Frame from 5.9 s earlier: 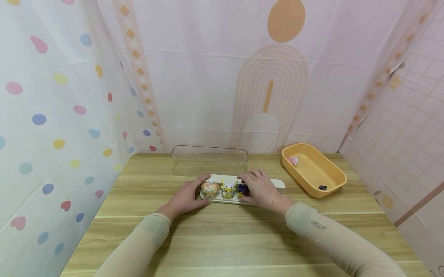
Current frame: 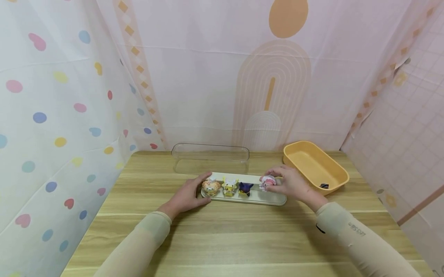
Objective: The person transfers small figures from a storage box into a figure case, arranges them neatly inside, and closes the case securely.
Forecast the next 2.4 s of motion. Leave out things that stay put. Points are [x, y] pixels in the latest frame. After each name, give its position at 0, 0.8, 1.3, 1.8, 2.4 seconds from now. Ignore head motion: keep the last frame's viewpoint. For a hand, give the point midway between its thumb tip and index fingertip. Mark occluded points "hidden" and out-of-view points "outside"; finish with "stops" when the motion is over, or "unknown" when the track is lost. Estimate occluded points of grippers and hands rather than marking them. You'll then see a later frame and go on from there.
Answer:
pink and white figure: [268, 182] [263, 189] stops
right hand: [255, 182] [249, 189] [248, 189] [248, 189] [288, 155]

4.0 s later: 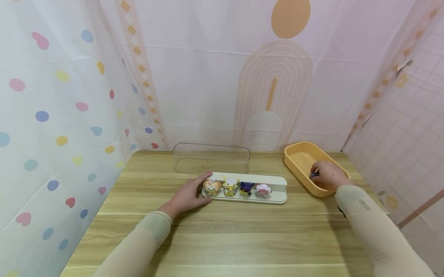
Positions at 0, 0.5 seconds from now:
small dark blue figure: [315, 175] [314, 164]
right hand: [300, 176] [300, 162]

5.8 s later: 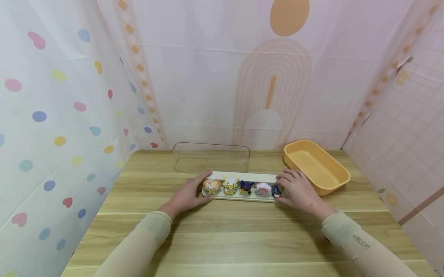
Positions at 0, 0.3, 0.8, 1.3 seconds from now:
left hand: [202, 184] [202, 184] [198, 182] [167, 154]
right hand: [266, 191] [266, 187] [272, 162] [259, 150]

